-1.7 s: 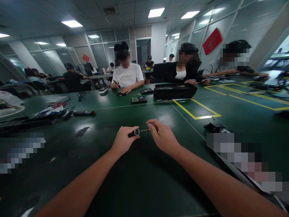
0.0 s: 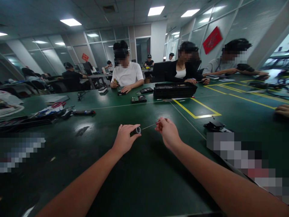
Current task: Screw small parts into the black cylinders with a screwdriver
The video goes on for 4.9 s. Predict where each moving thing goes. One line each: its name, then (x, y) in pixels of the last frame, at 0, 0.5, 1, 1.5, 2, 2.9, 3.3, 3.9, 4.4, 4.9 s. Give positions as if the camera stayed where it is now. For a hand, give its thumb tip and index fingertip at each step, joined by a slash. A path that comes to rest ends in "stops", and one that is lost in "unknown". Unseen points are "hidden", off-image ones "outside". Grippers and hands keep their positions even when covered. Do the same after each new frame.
right hand: (160, 117)/(157, 121) (154, 118)/(153, 122) (151, 124)/(149, 124) (153, 123)/(148, 123) (153, 123)/(151, 119) (154, 119)/(154, 126) (152, 120)/(153, 126) stops

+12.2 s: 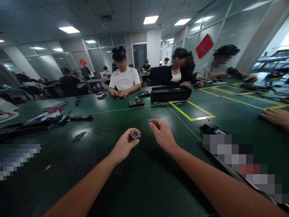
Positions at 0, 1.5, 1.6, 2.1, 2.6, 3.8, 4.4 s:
right hand: (150, 123)/(148, 123) (149, 125)/(148, 126) (149, 125)/(148, 126) (149, 125)/(148, 127) (146, 128)/(146, 129) (149, 128)/(145, 124) (148, 126)/(146, 127)

